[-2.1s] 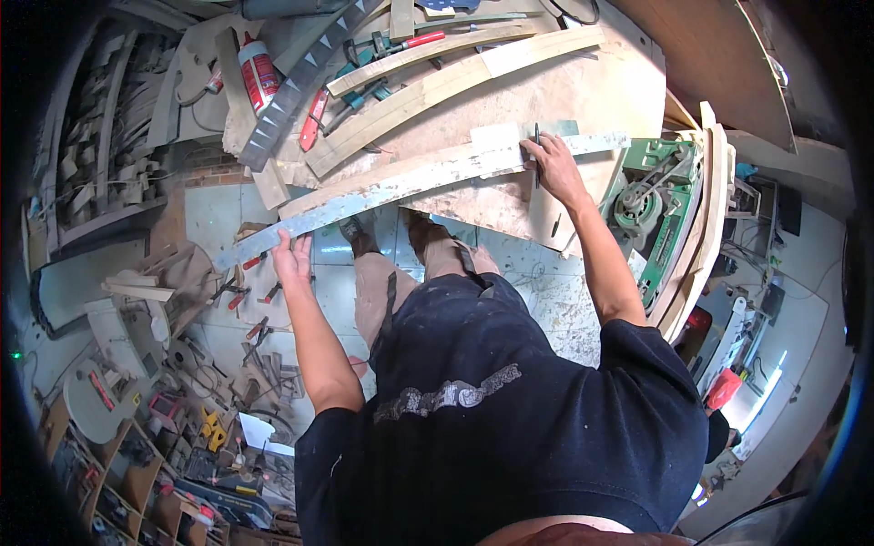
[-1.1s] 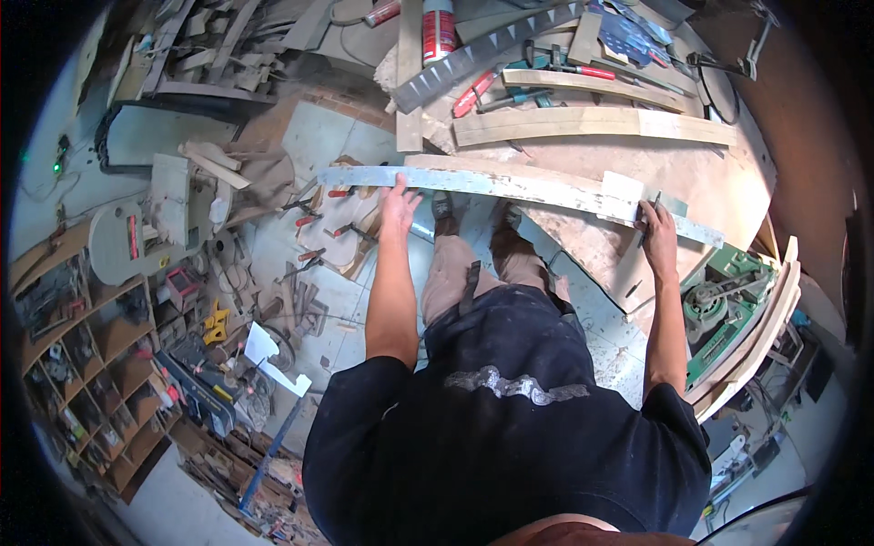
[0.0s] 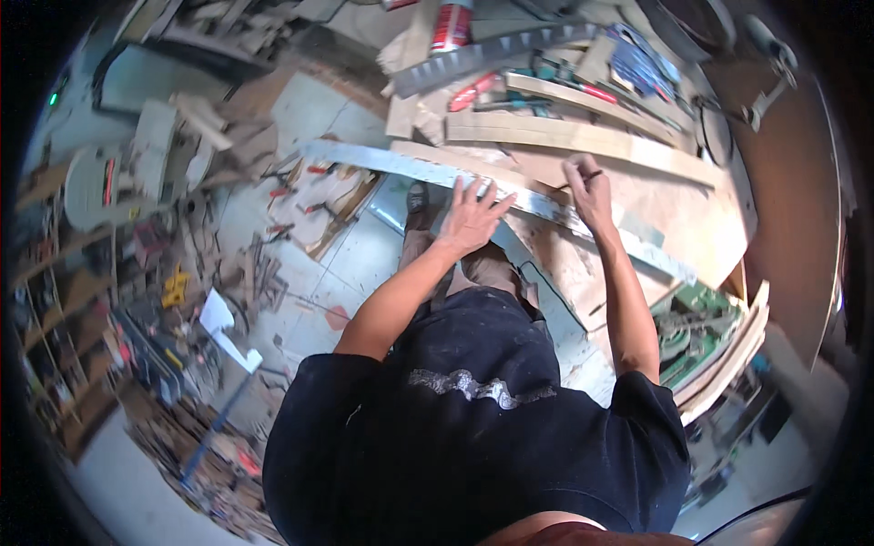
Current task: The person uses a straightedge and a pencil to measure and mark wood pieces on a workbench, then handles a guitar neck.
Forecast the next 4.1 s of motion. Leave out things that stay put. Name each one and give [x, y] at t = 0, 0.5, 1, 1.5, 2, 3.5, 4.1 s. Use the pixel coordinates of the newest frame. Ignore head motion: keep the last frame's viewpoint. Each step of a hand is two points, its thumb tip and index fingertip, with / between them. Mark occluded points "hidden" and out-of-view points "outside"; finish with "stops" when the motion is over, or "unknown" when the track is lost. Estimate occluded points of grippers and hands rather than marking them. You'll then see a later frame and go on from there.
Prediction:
long metal straightedge: [503, 192] [487, 186] [504, 190] [517, 198] [522, 201] [548, 209] [559, 214]
dark pencil: [584, 179] [412, 141] [431, 150] [516, 177] [564, 194] [664, 218] [674, 253]
right hand: [564, 168]/[564, 169] [420, 147]/[407, 141] [440, 155]/[429, 151] [528, 181]/[516, 174] [573, 201]/[563, 194] [650, 236]/[652, 223] [651, 250]/[662, 259]

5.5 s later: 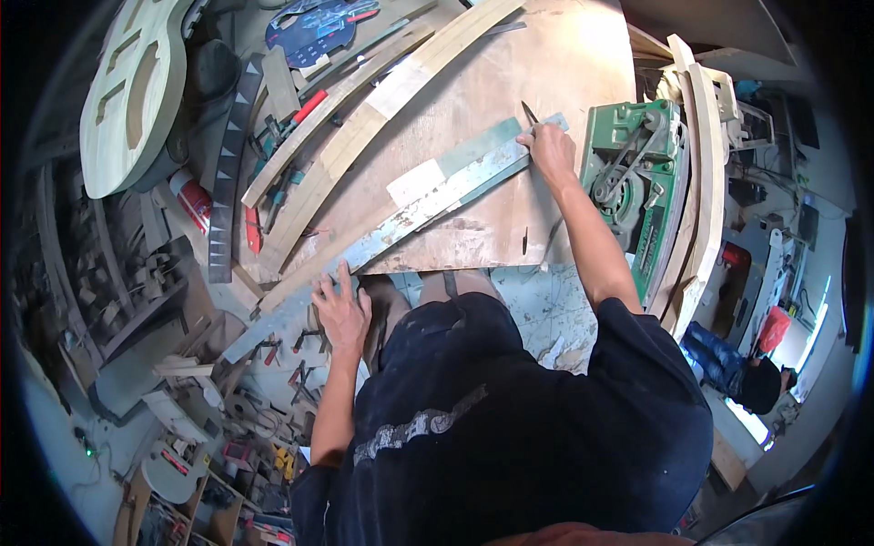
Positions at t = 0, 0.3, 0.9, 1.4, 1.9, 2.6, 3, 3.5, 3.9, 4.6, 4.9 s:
long metal straightedge: [402, 225] [396, 231] [399, 225] [403, 223] [389, 234] [401, 227] [408, 222] [382, 231] [385, 232] [333, 143] [335, 171]
dark pencil: [530, 116] [528, 114] [525, 115] [543, 113] [483, 156] [481, 154] [542, 115] [535, 111] [587, 119] [525, 295] [511, 311]
left hand: [359, 292]/[340, 260] [360, 296]/[338, 263] [518, 210]/[508, 168] [533, 193]/[514, 153] [524, 197]/[516, 170] [521, 197]/[513, 172] [521, 195]/[512, 154] [447, 221]/[446, 174] [327, 258]/[326, 226] [344, 139]/[339, 101] [338, 164]/[331, 128]
right hand: [519, 137]/[536, 138] [517, 136]/[534, 136] [514, 136]/[531, 135] [524, 137]/[537, 130] [489, 145]/[478, 150] [482, 145]/[476, 153] [542, 107]/[541, 117] [542, 146]/[533, 125] [561, 148]/[576, 122] [507, 312]/[519, 293] [492, 327]/[504, 308]

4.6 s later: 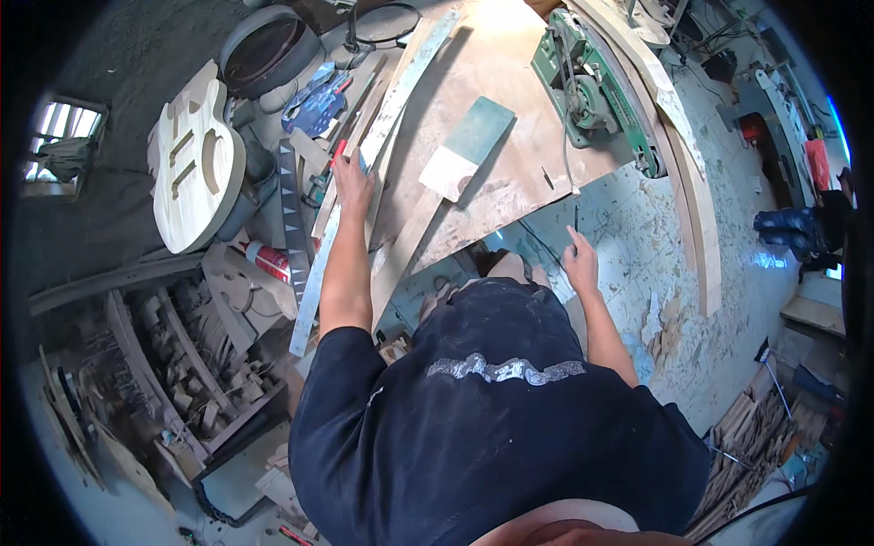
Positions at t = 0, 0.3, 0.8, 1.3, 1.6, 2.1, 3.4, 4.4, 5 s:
long metal straightedge: [363, 161] [379, 168] [394, 209] [403, 187] stops
dark pencil: [575, 224] [572, 245] [553, 236] [561, 244] [549, 237] [557, 251] [551, 246] [575, 241] [703, 119]
wooden guitar neck with green headstock: [419, 218] [419, 218] [419, 218] [419, 218] [424, 210] [444, 209] [473, 213] [438, 222] [438, 222]
left hand: [373, 173]/[357, 147] [377, 189]/[359, 162] [367, 254]/[357, 233] [375, 319]/[362, 307] [384, 317]/[363, 301] [405, 340]/[376, 321] [414, 354]/[417, 315] [376, 311]/[378, 314] [374, 311]/[374, 314]
right hand: [570, 247]/[570, 225] [565, 267]/[566, 246] [548, 260]/[549, 239] [555, 268]/[557, 246] [546, 260]/[546, 238] [549, 271]/[550, 251] [545, 265]/[547, 245] [570, 243]/[572, 227] [677, 133]/[695, 124]

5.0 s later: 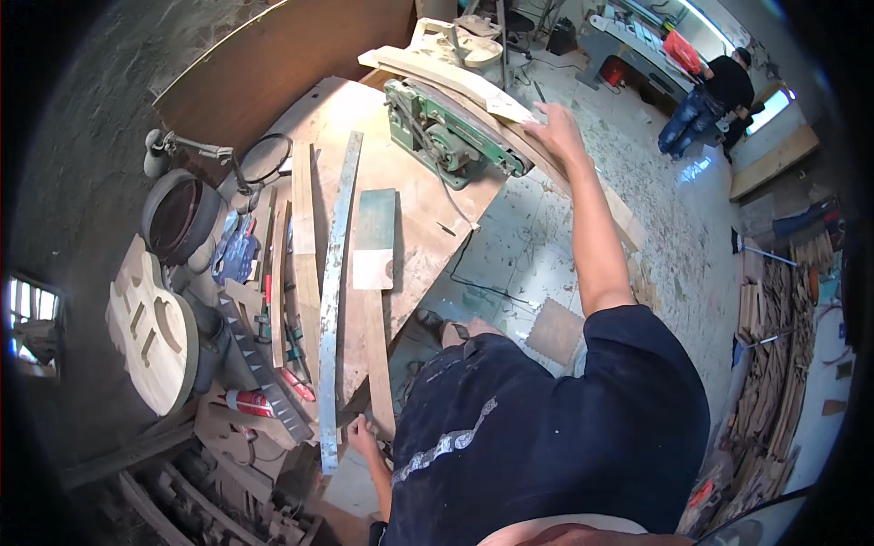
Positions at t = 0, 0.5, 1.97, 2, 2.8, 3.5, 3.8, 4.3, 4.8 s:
dark pencil: [539, 96] [543, 96] [365, 216] [365, 215] [366, 215] [391, 173] [401, 178] stops
white headstock template: [509, 111] [510, 106] [375, 236] [375, 235] [376, 236] [381, 231] stops
left hand: [360, 414]/[362, 417] [361, 411]/[363, 413] [415, 448]/[410, 456] [415, 448]/[410, 456] [425, 449]/[416, 458] stops
right hand: [524, 123]/[536, 104] [529, 117]/[539, 110] [389, 227]/[378, 218] [389, 226]/[378, 218] [389, 225]/[381, 217] [411, 188]/[394, 181] [412, 194]/[404, 186] [399, 201]/[401, 190] [400, 204]/[402, 192]

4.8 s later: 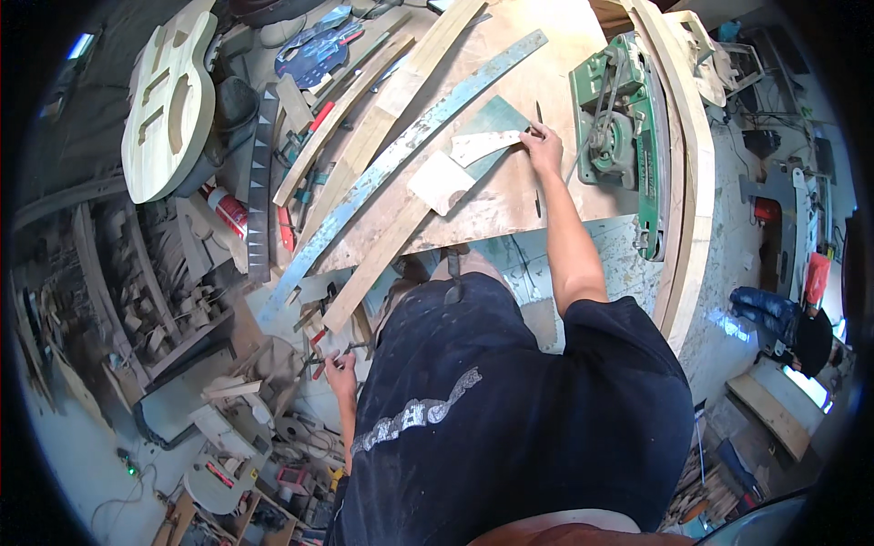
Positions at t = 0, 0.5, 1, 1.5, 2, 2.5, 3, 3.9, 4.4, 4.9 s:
dark pencil: [539, 116] [539, 118] [542, 119] [552, 135] [552, 129] [553, 131] [563, 142] [521, 339] [493, 292] [486, 263]
left hand: [351, 354]/[337, 350] [351, 353]/[336, 349] [352, 354]/[336, 350] [355, 353]/[340, 350] [362, 354]/[347, 352] [375, 364]/[361, 363] [357, 347]/[347, 345] [334, 316]/[336, 317] [320, 309]/[322, 310] [319, 319]/[320, 320]
right hand: [520, 134]/[531, 124] [520, 136]/[529, 125] [521, 134]/[531, 124] [537, 144]/[542, 137] [537, 143]/[542, 137] [539, 144]/[544, 140] [545, 148]/[547, 142] [502, 340]/[510, 337] [474, 304]/[483, 294] [482, 276]/[490, 261]

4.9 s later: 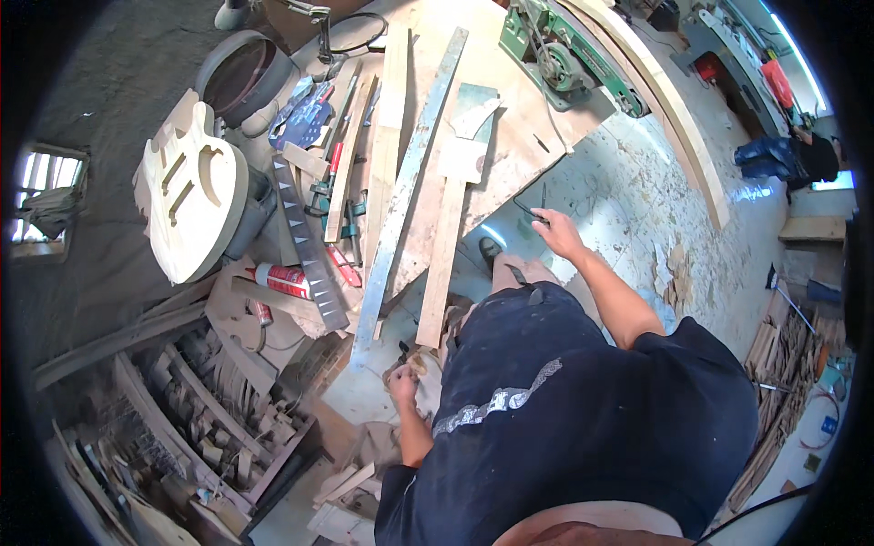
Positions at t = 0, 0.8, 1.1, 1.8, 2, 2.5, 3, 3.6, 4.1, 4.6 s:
dark pencil: [531, 213] [535, 171] [552, 193] [605, 292] [628, 259] [634, 270] [608, 303] [604, 301] [608, 311] [607, 301]
left hand: [407, 365]/[409, 366] [430, 257]/[423, 258] [450, 167]/[441, 160] [459, 148]/[458, 132] [457, 147]/[457, 132] [472, 135]/[461, 130] [475, 143]/[458, 130] [473, 142]/[455, 130] [472, 149]/[449, 127] [472, 149]/[447, 129]
right hand: [534, 224]/[533, 211] [539, 195]/[532, 185] [566, 205]/[563, 193] [616, 297]/[620, 295] [615, 268]/[619, 262] [619, 276]/[623, 272] [611, 297]/[615, 295] [610, 295]/[615, 293] [612, 303]/[617, 303] [614, 288]/[619, 286]

